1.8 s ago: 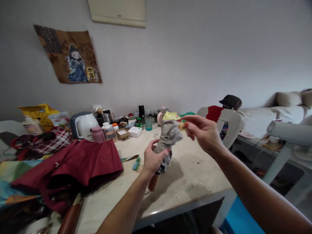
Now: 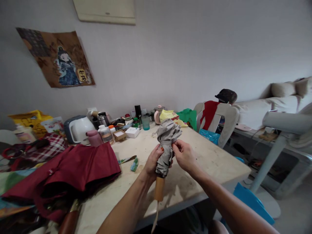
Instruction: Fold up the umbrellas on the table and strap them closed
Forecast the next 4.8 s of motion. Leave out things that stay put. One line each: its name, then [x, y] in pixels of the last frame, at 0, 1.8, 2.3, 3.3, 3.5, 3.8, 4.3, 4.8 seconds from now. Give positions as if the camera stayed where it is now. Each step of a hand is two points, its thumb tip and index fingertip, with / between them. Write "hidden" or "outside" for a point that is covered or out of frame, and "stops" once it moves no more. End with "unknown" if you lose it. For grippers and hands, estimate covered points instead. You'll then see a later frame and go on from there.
gray umbrella with wooden handle: [165, 153] [221, 154] stops
maroon umbrella with black lining: [73, 172] [78, 176] [140, 175] [160, 161] [160, 169] [163, 168] [162, 176] [170, 165]
left hand: [165, 149]/[166, 147] [82, 201]/[79, 197] [125, 128]/[131, 127] unknown

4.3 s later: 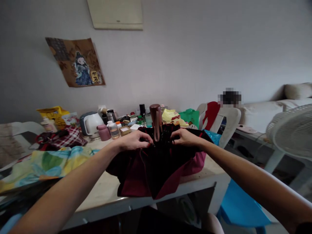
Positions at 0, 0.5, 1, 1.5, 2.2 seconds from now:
maroon umbrella with black lining: [157, 159] [164, 152] [165, 152] [151, 147] [147, 151]
left hand: [149, 145]/[151, 145] [125, 145]/[126, 137] [152, 152]/[151, 139] [121, 135]/[122, 136] [129, 121]/[134, 123]
right hand: [174, 140]/[172, 141] [195, 130]/[190, 129] [210, 129]/[205, 124] [217, 128]/[218, 127] [189, 129]/[188, 128]

